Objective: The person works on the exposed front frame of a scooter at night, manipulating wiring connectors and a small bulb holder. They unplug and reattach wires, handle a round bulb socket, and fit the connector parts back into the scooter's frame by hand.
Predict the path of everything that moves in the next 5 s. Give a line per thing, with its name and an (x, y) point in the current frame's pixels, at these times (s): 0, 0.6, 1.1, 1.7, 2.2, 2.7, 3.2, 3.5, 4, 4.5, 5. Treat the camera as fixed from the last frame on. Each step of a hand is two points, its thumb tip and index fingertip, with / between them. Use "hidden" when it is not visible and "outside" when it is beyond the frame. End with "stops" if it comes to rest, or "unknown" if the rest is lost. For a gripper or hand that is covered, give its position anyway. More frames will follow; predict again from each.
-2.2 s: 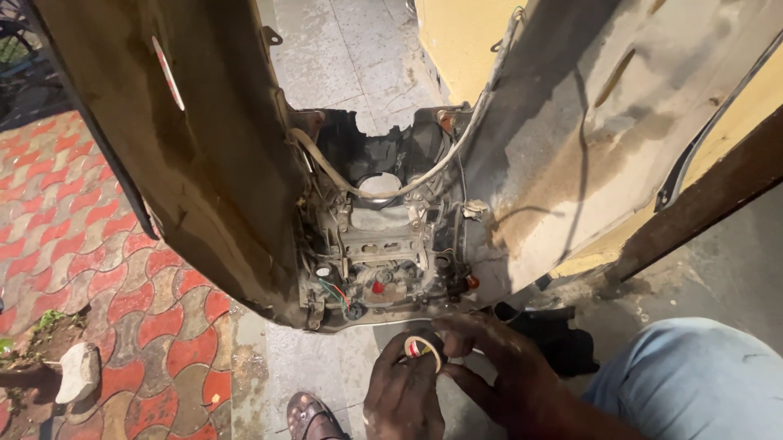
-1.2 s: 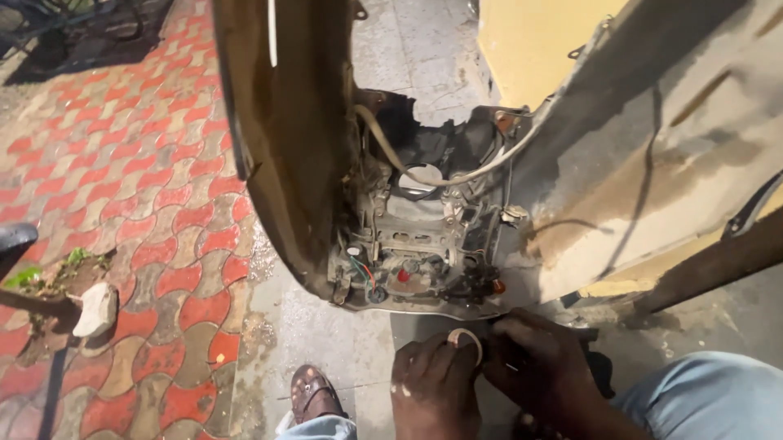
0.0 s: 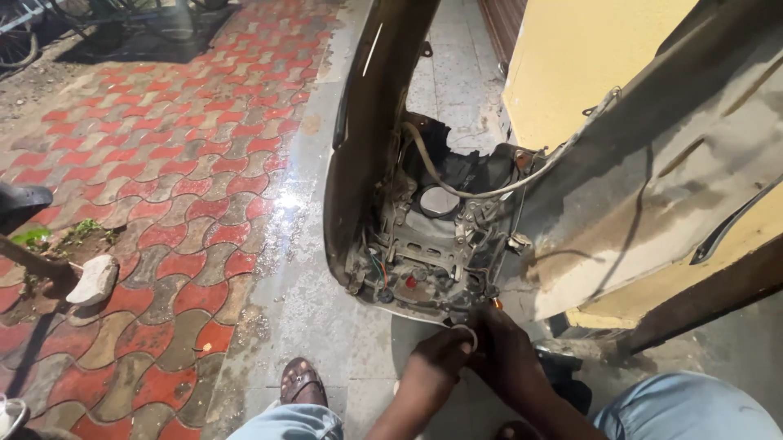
roll of black electrical tape: (464, 339) (431, 254) (395, 261) (399, 259) (403, 263) (388, 255) (389, 256) (385, 246) (393, 247) stops
left hand: (462, 345)/(468, 339) (365, 283)/(371, 284) (379, 266)/(375, 260) (361, 257)/(364, 244) (367, 262)/(366, 260) (368, 266)/(372, 262) (371, 256)/(375, 259) (367, 259)/(371, 261) (366, 260)/(372, 263) (369, 248)/(377, 249) (368, 251)/(373, 255)
right hand: (462, 349)/(474, 324) (425, 256)/(420, 256) (389, 259)/(390, 267) (392, 258)/(390, 263) (404, 260)/(406, 252) (395, 248)/(391, 254) (392, 246)/(389, 251) (395, 261)/(382, 246) (392, 254)/(391, 244) (393, 259)/(389, 244) (392, 240)/(391, 242)

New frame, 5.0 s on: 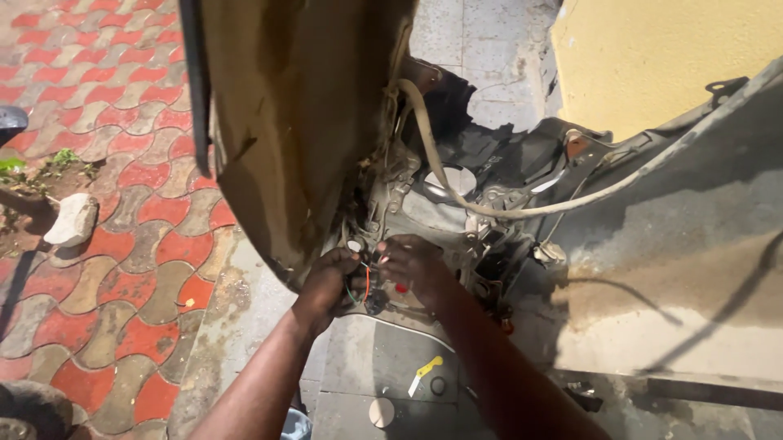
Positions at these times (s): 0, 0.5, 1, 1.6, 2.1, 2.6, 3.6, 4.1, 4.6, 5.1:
roll of black electrical tape: (382, 257) (373, 253) (370, 258) (365, 262) (358, 261) (353, 274) (365, 275) (369, 282) (365, 261) (375, 251)
black bulb socket with amber bulb and wires: (376, 301) (365, 310) (363, 310) (359, 310) (365, 312) (376, 314) (386, 306) stops
left hand: (355, 256)/(360, 261) (349, 261)/(357, 265) (349, 261)/(357, 263) (352, 261)/(358, 269) (355, 261)/(361, 270) (356, 262)/(362, 263) (363, 259)/(366, 266) (371, 273)/(366, 275) (372, 272)/(360, 271) (365, 261)/(367, 257)
right hand: (386, 245)/(386, 243) (386, 262)/(380, 244) (379, 270)/(373, 251) (373, 256)/(365, 250) (367, 275)/(359, 263) (365, 267)/(362, 263) (382, 266)/(374, 278) (386, 263)/(384, 268) (383, 266)/(390, 277) (389, 272)/(381, 268)

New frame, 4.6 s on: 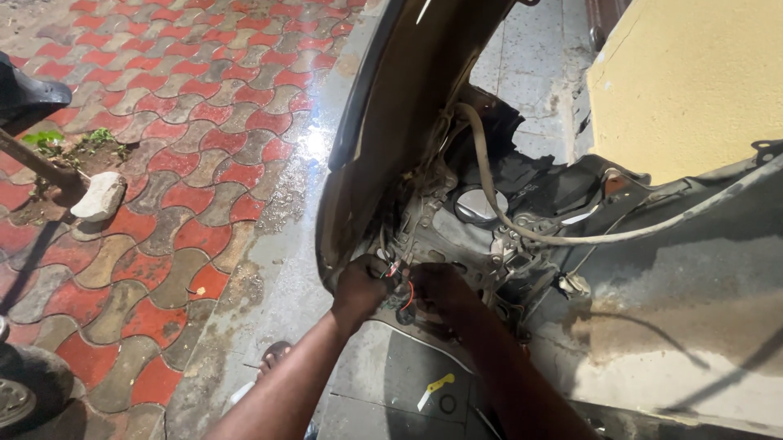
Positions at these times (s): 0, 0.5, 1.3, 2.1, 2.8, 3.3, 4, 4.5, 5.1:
roll of black electrical tape: (393, 268) (402, 259) (393, 284) (405, 277) (397, 288) (419, 260) (391, 290) (402, 282) (415, 262)
black bulb socket with amber bulb and wires: (405, 314) (402, 313) hidden (402, 315) (393, 303) (397, 305) (376, 305) (387, 305) (399, 305)
left hand: (398, 279)/(386, 277) (391, 267)/(393, 264) (390, 266)/(391, 267) (403, 285)/(394, 264) (398, 265)/(396, 273) (396, 263)/(397, 269) (394, 268)/(396, 269) (404, 267)/(398, 274) (397, 270)/(399, 270)
right hand: (409, 274)/(414, 286) (414, 281)/(406, 276) (392, 303)/(396, 289) (413, 287)/(417, 275) (412, 288)/(404, 269) (418, 273)/(418, 269) (397, 287)/(397, 288) (401, 289)/(412, 276) (424, 272)/(434, 250)

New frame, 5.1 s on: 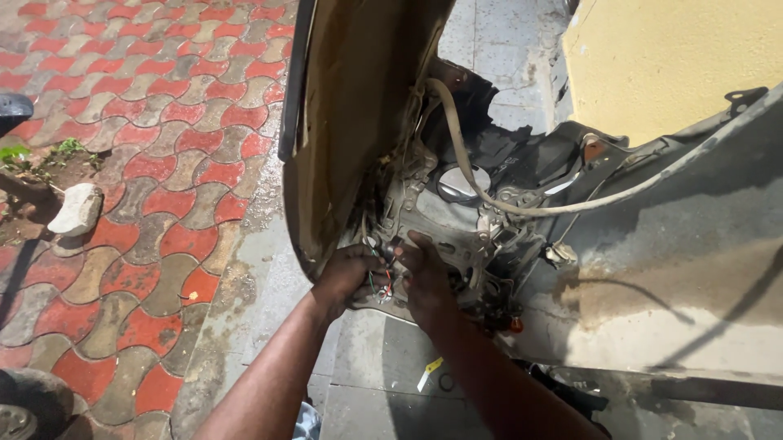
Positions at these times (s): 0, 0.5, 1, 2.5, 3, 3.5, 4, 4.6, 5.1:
roll of black electrical tape: (396, 251) (377, 275) (378, 275) (379, 281) (376, 276) (399, 269) (420, 263) (387, 287) (385, 287)
black bulb socket with amber bulb and wires: (383, 296) (379, 301) (374, 307) hidden (385, 307) (395, 301) (406, 296) hidden hidden
left hand: (378, 261)/(380, 260) (373, 257)/(379, 254) (383, 256)/(382, 257) (375, 254)/(386, 256) (388, 260)/(389, 262) (390, 261)/(389, 262) (392, 256)/(392, 261) (390, 262)/(394, 260) (395, 259)/(398, 258)
right hand: (406, 260)/(414, 237) (394, 269)/(389, 274) (389, 276)/(387, 265) (394, 283)/(394, 280) (381, 289)/(392, 279) (401, 274)/(399, 266) (420, 269)/(430, 263) (393, 295)/(399, 263) (393, 288)/(402, 283)

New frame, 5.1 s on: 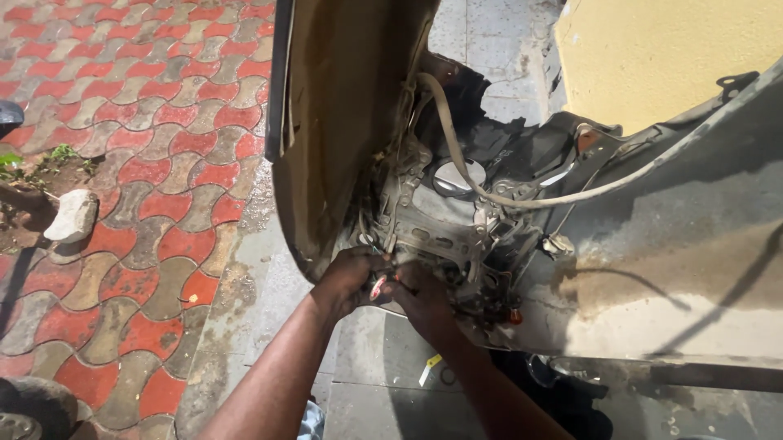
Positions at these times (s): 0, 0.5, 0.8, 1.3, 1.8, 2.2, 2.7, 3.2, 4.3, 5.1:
roll of black electrical tape: (378, 287) (390, 280) (405, 272) (406, 265) (404, 265) (414, 252) (396, 267) (411, 275) (377, 263) (389, 286)
black bulb socket with amber bulb and wires: hidden hidden hidden hidden (400, 289) (400, 295) (400, 302) (400, 309) (395, 321) (376, 327)
left hand: (387, 259)/(390, 257) (393, 255)/(386, 262) (407, 285)/(398, 263) (407, 283)/(396, 254) (398, 272)/(398, 264) (400, 260)/(403, 261) (388, 250)/(398, 251) (392, 269)/(393, 264) (378, 274)/(388, 272) (376, 273)/(378, 274)
right hand: (387, 289)/(396, 283) (388, 279)/(410, 280) (410, 261)/(410, 266) (416, 269)/(413, 267) (410, 267)/(412, 266) (404, 275)/(405, 275) (400, 278)/(400, 271) (411, 275)/(417, 269) (387, 269)/(380, 249) (392, 288)/(389, 272)

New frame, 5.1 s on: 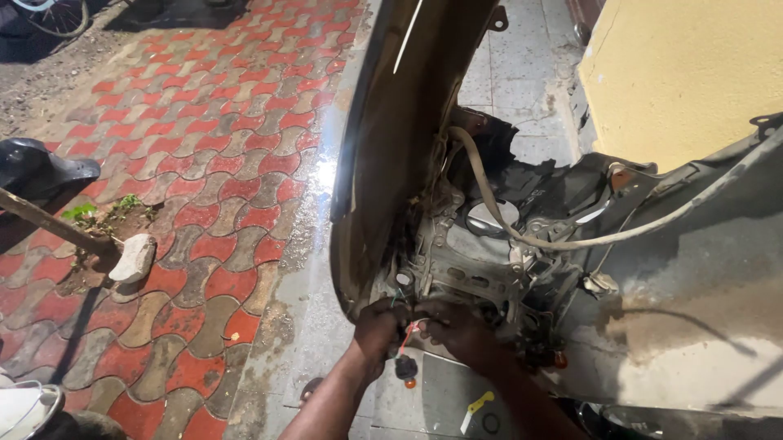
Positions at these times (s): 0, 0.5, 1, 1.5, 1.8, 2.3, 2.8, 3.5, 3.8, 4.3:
roll of black electrical tape: (418, 325) (428, 319) (407, 305) (397, 302) (407, 301) (409, 300) (421, 307) (418, 300) (417, 304) (430, 302)
left hand: (405, 312)/(408, 313) (410, 321)/(413, 320) (412, 322)/(413, 324) (393, 309)/(398, 310) (392, 301)/(405, 309) (400, 297)/(396, 300) (407, 313)/(402, 312) (414, 317)/(418, 316) stops
right hand: (422, 328)/(418, 311) (431, 315)/(427, 308) (416, 309)/(421, 297) (413, 299)/(403, 289) (419, 298)/(411, 294) (415, 312)/(419, 306) (432, 295)/(425, 301) (424, 304)/(421, 297) (420, 302)/(412, 299) (434, 294)/(432, 292)

